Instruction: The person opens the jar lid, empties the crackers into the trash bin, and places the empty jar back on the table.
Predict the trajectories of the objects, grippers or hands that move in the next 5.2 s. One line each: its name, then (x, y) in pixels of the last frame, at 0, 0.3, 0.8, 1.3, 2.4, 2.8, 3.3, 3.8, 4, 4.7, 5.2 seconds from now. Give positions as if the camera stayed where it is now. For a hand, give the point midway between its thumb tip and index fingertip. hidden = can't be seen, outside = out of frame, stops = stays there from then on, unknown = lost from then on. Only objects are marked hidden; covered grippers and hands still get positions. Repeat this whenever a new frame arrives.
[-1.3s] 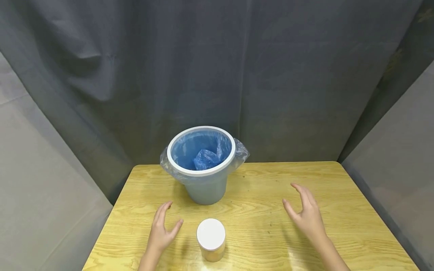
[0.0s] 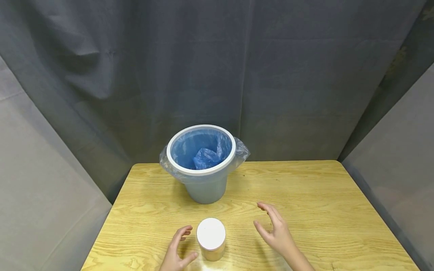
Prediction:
left hand: (202, 236) (207, 238) (212, 238) stops
right hand: (261, 211) (252, 216) (237, 225) (226, 232) (223, 232) (224, 232) (223, 230) (223, 230) (223, 230) stops

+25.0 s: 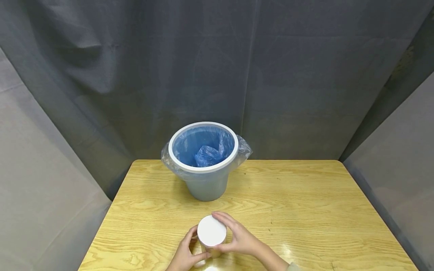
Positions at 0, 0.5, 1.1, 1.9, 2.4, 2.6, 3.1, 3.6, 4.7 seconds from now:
white round jar lid: (212, 230) (212, 231) (212, 231) (212, 230) (212, 231) (212, 231) (212, 230) (212, 229) (229, 214)
right hand: (219, 227) (220, 227) (220, 227) (219, 227) (218, 228) (218, 228) (219, 227) (220, 225) (236, 213)

